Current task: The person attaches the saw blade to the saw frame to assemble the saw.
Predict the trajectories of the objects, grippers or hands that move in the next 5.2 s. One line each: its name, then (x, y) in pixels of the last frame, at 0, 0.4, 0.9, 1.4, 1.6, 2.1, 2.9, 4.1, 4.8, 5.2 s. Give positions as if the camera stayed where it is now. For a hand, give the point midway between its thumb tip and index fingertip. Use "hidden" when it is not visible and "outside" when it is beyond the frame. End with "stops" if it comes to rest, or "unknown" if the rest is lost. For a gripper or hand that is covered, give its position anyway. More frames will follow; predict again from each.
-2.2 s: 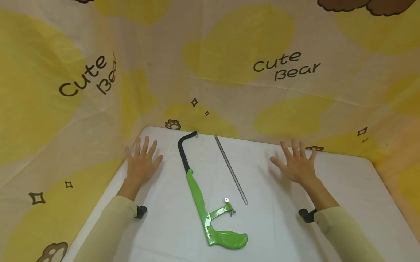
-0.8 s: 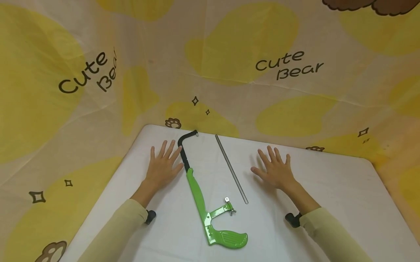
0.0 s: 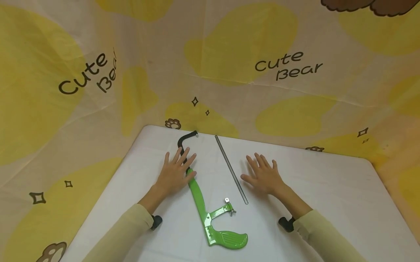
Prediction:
right hand: (243, 167) (240, 169) (235, 172) (234, 177) stops

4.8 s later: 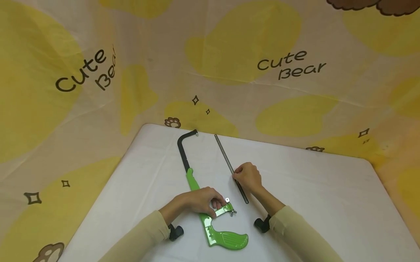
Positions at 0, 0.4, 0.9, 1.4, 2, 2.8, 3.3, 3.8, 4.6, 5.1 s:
metal saw blade: (232, 168) (232, 168) (231, 168) (231, 168) (230, 170) (225, 168) (220, 164) (217, 161) (215, 164) (213, 166)
right hand: (233, 176) (233, 176) (233, 176) (232, 175) (231, 175) (226, 174) (221, 169) (217, 167) (215, 170) (213, 172)

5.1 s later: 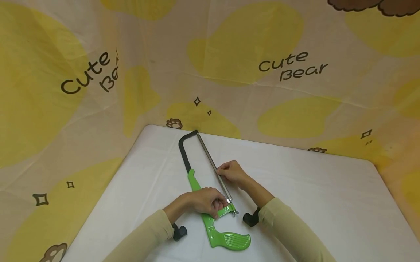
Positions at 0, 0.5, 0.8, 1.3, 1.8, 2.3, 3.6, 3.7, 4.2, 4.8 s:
right hand: (214, 173) (214, 173) (215, 173) (215, 173) (224, 181) (230, 200) (235, 215) (233, 217) (232, 216) (237, 216)

